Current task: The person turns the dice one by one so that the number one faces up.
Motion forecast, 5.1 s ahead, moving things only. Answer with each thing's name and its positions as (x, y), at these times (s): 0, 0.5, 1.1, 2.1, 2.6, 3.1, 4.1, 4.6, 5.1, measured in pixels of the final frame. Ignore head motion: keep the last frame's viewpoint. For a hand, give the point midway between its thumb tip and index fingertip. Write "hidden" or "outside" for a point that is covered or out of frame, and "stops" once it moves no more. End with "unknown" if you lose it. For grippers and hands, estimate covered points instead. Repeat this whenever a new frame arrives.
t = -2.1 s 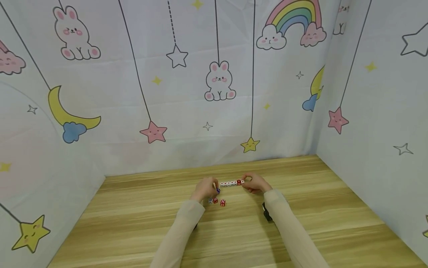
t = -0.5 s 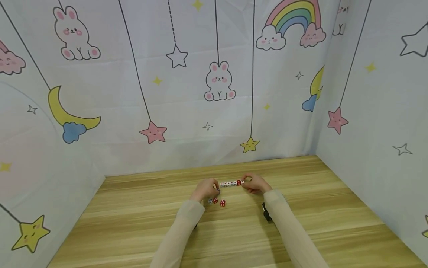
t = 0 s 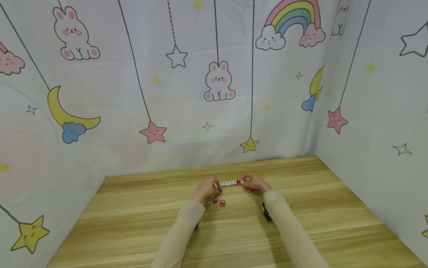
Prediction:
left hand: (216, 190) (213, 191) (212, 190) (213, 184) (212, 181) (202, 184) (202, 195) stops

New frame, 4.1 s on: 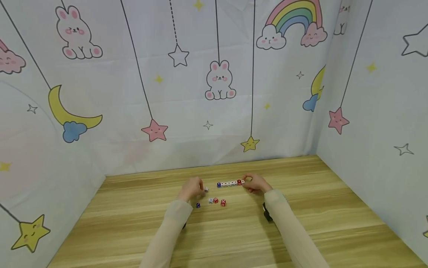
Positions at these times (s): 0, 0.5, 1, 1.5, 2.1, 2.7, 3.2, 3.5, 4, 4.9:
white die: (201, 192) (201, 191) (201, 191) (202, 191) (202, 191) (201, 191) (201, 190) (202, 190) (202, 190) (205, 184)

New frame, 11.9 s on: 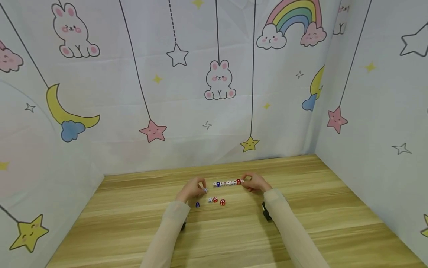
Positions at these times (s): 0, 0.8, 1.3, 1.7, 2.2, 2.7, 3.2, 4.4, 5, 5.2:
white die: (205, 191) (205, 192) (205, 192) (206, 191) (205, 191) (205, 191) (205, 192) (210, 185) stops

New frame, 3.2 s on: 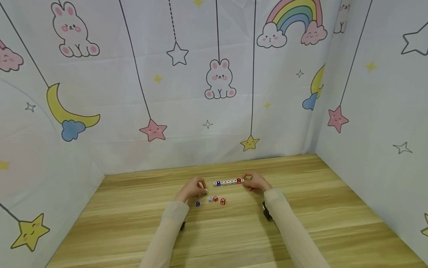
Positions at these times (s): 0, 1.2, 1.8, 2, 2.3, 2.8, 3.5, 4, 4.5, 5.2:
white die: (205, 191) (211, 184) stops
left hand: (203, 189) (208, 183) (209, 182) (208, 184) (209, 193) (206, 198) (204, 195) stops

